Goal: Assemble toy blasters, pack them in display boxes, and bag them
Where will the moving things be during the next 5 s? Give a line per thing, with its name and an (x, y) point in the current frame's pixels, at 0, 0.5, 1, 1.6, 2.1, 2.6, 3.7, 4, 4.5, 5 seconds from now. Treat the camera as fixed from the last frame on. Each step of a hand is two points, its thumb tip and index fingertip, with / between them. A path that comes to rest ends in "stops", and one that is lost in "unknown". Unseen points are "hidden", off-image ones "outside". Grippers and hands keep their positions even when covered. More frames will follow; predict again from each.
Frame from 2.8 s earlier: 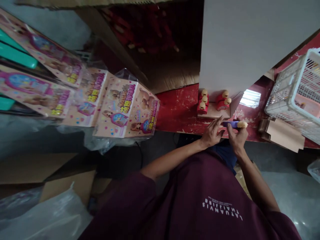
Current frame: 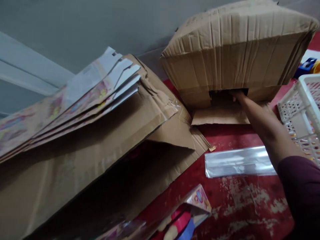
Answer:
yellow toy blaster: hidden (229, 95) (247, 158) (253, 238) (254, 228) outside hidden hidden hidden outside

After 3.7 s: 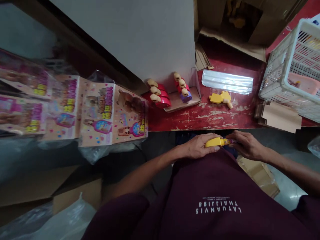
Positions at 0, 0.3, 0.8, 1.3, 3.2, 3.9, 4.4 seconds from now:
yellow toy blaster: (214, 142) (214, 145) (211, 142) (211, 142) (210, 116) stops
yellow toy blaster: (216, 99) (216, 99) (216, 99) (216, 99) (219, 95) (200, 111) (191, 117)
clear candy tube with yellow cap: (230, 141) (229, 146) (224, 144) (222, 143) (220, 116) stops
clear candy tube with yellow cap: hidden hidden hidden hidden (311, 64) (228, 115) (212, 123)
clear candy tube with yellow cap: hidden hidden hidden hidden outside (249, 116) (232, 131)
left hand: (219, 149)/(223, 140) (219, 151)/(222, 144) (217, 151)/(214, 147) (212, 147)/(214, 141) (227, 92)/(222, 93) (199, 96)/(194, 98) (188, 100)/(186, 103)
right hand: (230, 145)/(225, 140) (228, 148)/(225, 144) (225, 148)/(222, 143) (220, 142)/(220, 144) (309, 61)/(305, 69) (231, 113)/(239, 108) (214, 127)/(217, 117)

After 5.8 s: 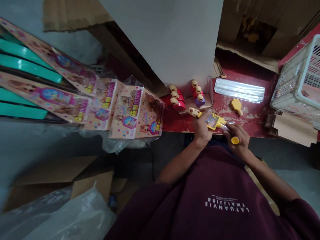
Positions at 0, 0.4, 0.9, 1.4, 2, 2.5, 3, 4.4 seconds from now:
yellow toy blaster: (212, 121) (209, 123) (207, 125) (197, 124) (194, 120) stops
yellow toy blaster: (236, 105) (236, 105) (236, 105) (236, 104) (229, 113) (214, 131) (217, 139) (220, 145)
clear candy tube with yellow cap: (224, 128) (222, 131) (219, 132) (208, 127) (205, 122) stops
clear candy tube with yellow cap: (235, 140) (228, 144) (226, 144) (237, 120) (242, 125) (238, 130) (227, 139) (229, 146)
left hand: (212, 109)/(208, 111) (209, 111)/(207, 115) (208, 114)/(204, 116) (196, 115)/(194, 119) (203, 123)/(199, 119) (221, 138)/(215, 123) (220, 146)/(218, 133) (219, 151)/(220, 142)
right hand: (224, 131)/(225, 127) (220, 134)/(222, 129) (218, 135)/(219, 131) (232, 119)/(234, 115) (231, 124)/(230, 128) (231, 132)/(233, 128) (229, 143)/(224, 133) (227, 148)/(229, 154)

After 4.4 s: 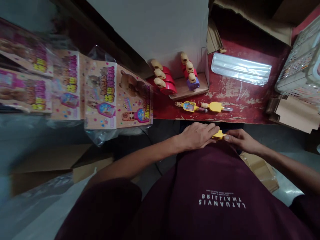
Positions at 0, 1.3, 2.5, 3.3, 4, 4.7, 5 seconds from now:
yellow toy blaster: (215, 107) (215, 107) (215, 107) (215, 107) (213, 104) (213, 104) (207, 100)
yellow toy blaster: (189, 106) (194, 117) (187, 101) (179, 70) (179, 72) (179, 68) (178, 66)
yellow toy blaster: (217, 135) (232, 96) stops
clear candy tube with yellow cap: (202, 109) (208, 113) (204, 105) hidden hidden hidden hidden
clear candy tube with yellow cap: (226, 136) (243, 102) stops
left hand: (216, 140)/(217, 130) (197, 123)/(197, 110) unknown
right hand: (224, 138)/(226, 143) (221, 116)/(220, 105) (203, 115)/(203, 104) (224, 113)/(226, 108) (213, 110)/(215, 102) (215, 105)/(217, 104) unknown

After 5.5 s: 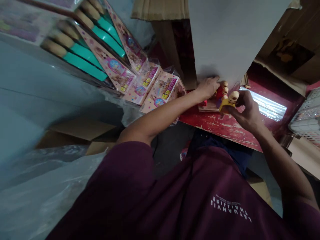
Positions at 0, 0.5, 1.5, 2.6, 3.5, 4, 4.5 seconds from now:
yellow toy blaster: (228, 103) (212, 96) hidden (211, 92) stops
yellow toy blaster: hidden hidden hidden (238, 115) (211, 106) (207, 97) hidden
left hand: (217, 87)/(220, 88) (210, 97)/(219, 86) (213, 97)/(218, 85) (208, 90)/(211, 82) (202, 91)/(205, 86) stops
right hand: (226, 107)/(232, 98) (215, 98)/(218, 93) (211, 96)/(212, 88) (235, 119)/(242, 113) (209, 109)/(219, 104) (206, 99)/(218, 95) unknown

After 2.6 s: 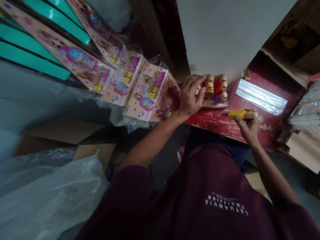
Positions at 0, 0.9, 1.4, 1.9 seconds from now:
yellow toy blaster: (239, 115) (214, 105) (211, 94) hidden
left hand: (205, 88)/(208, 77) (197, 88)/(201, 80) (197, 87)/(201, 80) (198, 85)/(203, 80)
right hand: (235, 117)/(242, 110) (206, 107)/(217, 100) (202, 96)/(216, 90) unknown

